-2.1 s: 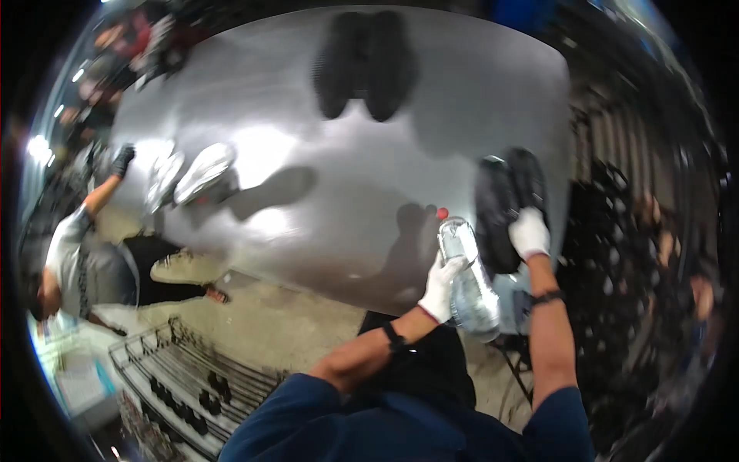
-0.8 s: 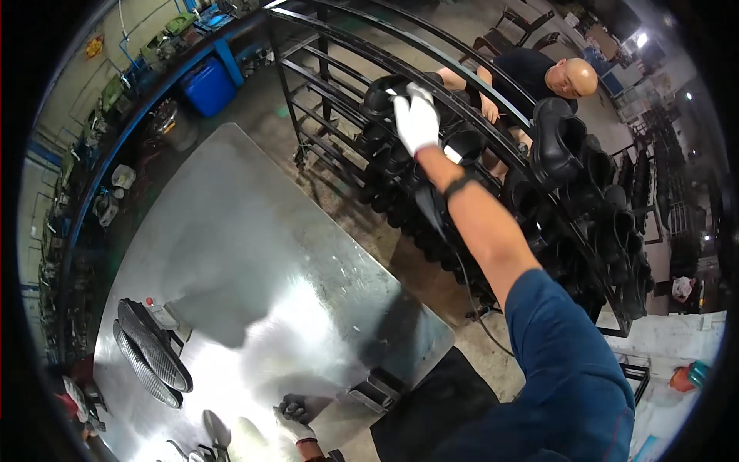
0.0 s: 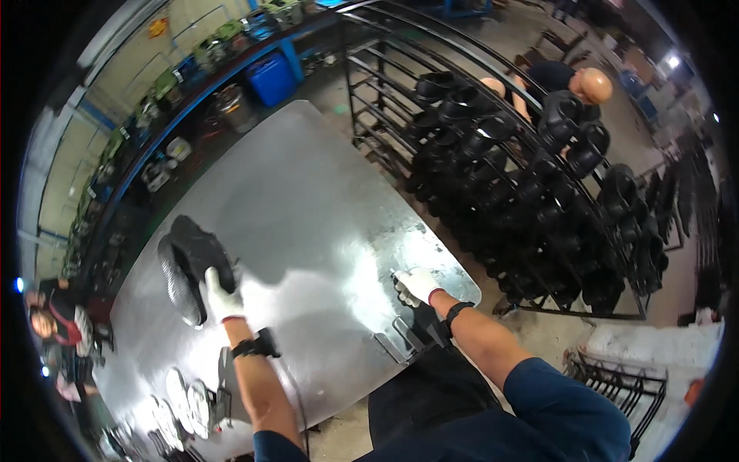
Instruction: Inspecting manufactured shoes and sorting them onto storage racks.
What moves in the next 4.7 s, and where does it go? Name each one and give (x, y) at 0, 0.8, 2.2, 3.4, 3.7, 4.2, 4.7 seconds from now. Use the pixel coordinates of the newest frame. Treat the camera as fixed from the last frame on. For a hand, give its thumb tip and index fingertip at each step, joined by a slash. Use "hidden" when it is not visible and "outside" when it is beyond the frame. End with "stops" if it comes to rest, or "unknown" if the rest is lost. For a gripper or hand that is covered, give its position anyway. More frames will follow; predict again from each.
black leather loafer: (206, 256) (412, 333) (417, 269) stops
black leather loafer: (179, 283) (179, 283) (179, 283) (186, 278) (226, 294) (397, 325) (368, 327)
silver metal shoe last: hidden hidden (366, 351) (215, 396) stops
silver metal shoe last: hidden (217, 263) (217, 263) hidden hidden (374, 330) (354, 302)
left hand: (222, 273)/(211, 267) (373, 300)/(373, 299) (377, 326)/(371, 313) (204, 280)/(215, 275) (263, 288)/(260, 282) (347, 292)/(348, 292) (351, 285)/(353, 278)
right hand: (396, 273)/(400, 289) (435, 361)/(430, 336) (426, 343)/(421, 320) (405, 292)/(409, 288) (383, 288)/(381, 286) (431, 338)/(419, 317) (374, 340)/(366, 300)

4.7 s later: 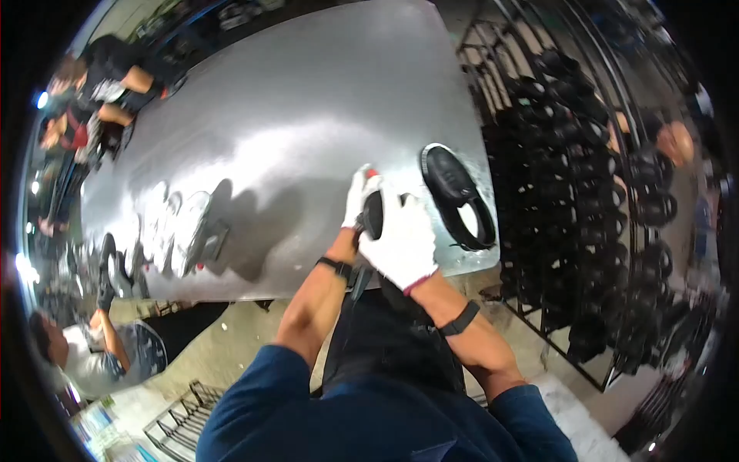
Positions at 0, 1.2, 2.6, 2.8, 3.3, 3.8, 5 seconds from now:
black leather loafer: (457, 196) (464, 175) (608, 85) (634, 113) (642, 139) (646, 130) hidden
black leather loafer: (376, 219) (420, 186) (574, 57) (605, 72) (614, 88) (631, 93) hidden
silver metal shoe last: (369, 191) (403, 256) hidden hidden hidden hidden (204, 245)
left hand: (371, 175)/(375, 170) (404, 244)/(403, 227) (323, 224)/(331, 238) (322, 218)/(327, 233) (318, 216)/(323, 231) (320, 213)/(325, 230) (341, 237)/(343, 237)
right hand: (373, 239)/(389, 190) (441, 202)/(455, 198) (581, 78)/(574, 79) (617, 83)/(614, 85) (628, 94)/(629, 100) (641, 169)/(644, 180) (448, 242)/(454, 243)

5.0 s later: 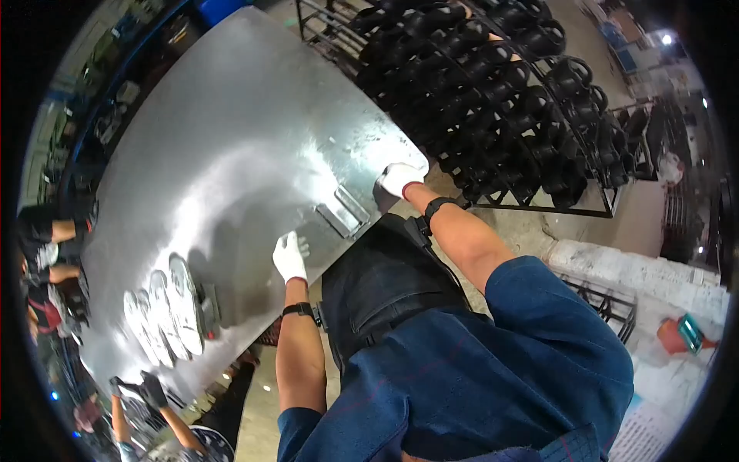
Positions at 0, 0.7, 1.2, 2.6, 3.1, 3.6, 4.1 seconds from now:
left hand: (292, 231)/(296, 230) (302, 260)/(301, 258) (307, 296)/(309, 298) (308, 281)/(292, 280) stops
right hand: (383, 178)/(391, 177) (378, 181)/(388, 174) (386, 179)/(393, 175) (398, 199)/(408, 181) stops

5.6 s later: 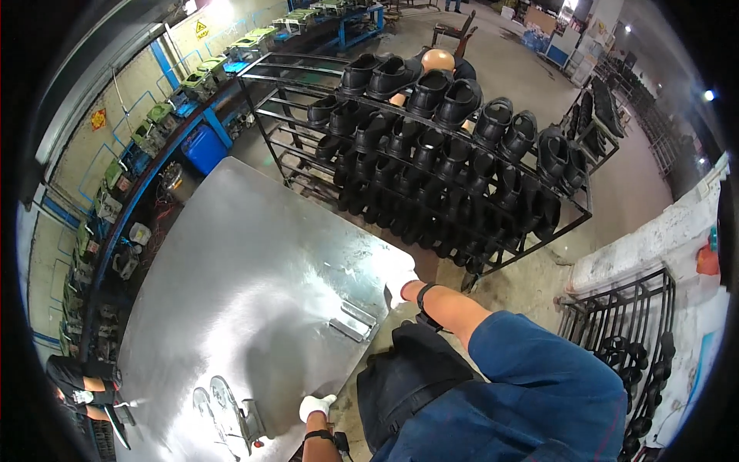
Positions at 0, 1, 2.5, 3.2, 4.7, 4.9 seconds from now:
left hand: (334, 402)/(317, 409) (337, 404)/(326, 408) (331, 398)/(325, 396) stops
right hand: (383, 300)/(384, 288) (394, 307)/(396, 293) (386, 287)/(396, 283) stops

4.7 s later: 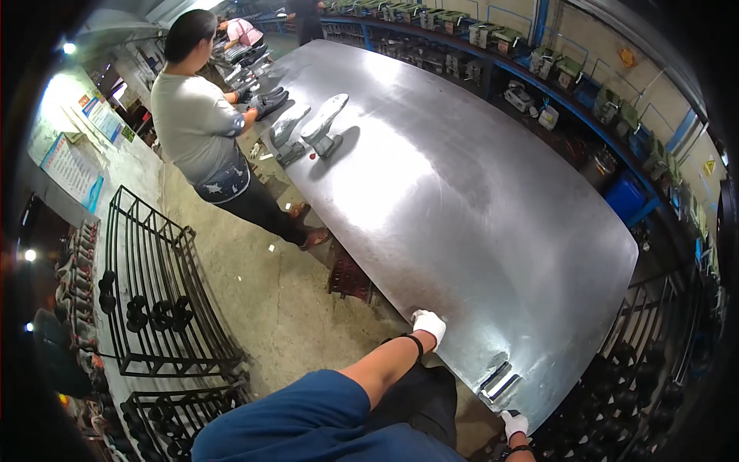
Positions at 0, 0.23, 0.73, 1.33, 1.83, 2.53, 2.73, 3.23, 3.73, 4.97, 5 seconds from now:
left hand: (429, 343)/(431, 330) (430, 343)/(431, 330) (427, 342)/(428, 328) (425, 344)/(425, 327) (426, 344)/(424, 326) (426, 345)/(423, 327) (421, 344)/(417, 325) (421, 341)/(417, 319) (422, 339)/(418, 314) (450, 361)/(443, 341) (451, 362)/(443, 342)
right hand: (504, 414)/(505, 416) (503, 413)/(506, 416) (501, 412)/(507, 417) (499, 411)/(506, 417) (499, 411)/(505, 416) (496, 412)/(502, 419) (494, 409)/(503, 414) (495, 408)/(499, 408) (497, 409)/(498, 408) (486, 406)/(491, 408) (486, 407)/(491, 408)

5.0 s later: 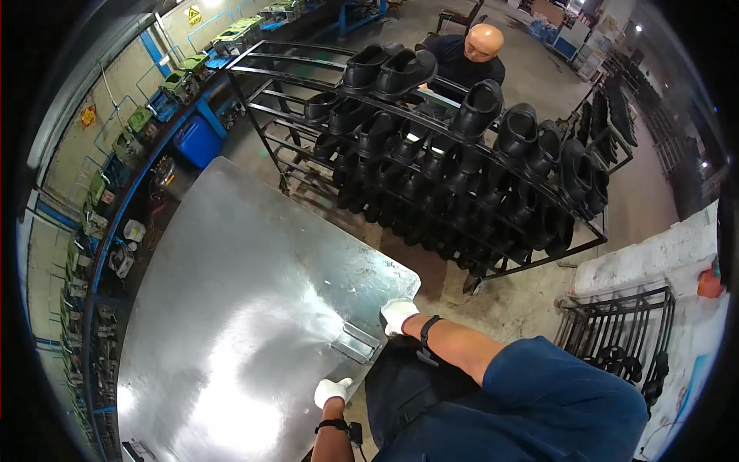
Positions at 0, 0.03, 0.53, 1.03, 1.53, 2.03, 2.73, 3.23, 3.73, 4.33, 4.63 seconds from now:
left hand: (351, 381)/(335, 389) (352, 380)/(336, 389) (354, 380)/(337, 388) (347, 379)/(328, 382) (342, 374)/(322, 377) (330, 386)/(321, 394) (415, 311)/(403, 318) (485, 247)/(474, 245) (507, 239)/(507, 232) (570, 216)/(576, 189) (559, 222)/(567, 195)
right hand: (392, 330)/(393, 320) (392, 330)/(394, 320) (392, 330)/(395, 319) (389, 328)/(389, 316) (382, 333)/(388, 326) (557, 248)/(562, 243) (581, 199)/(596, 195) (575, 213)/(588, 212) (566, 216)/(584, 211) (571, 211)/(593, 203) (570, 220)/(593, 208)

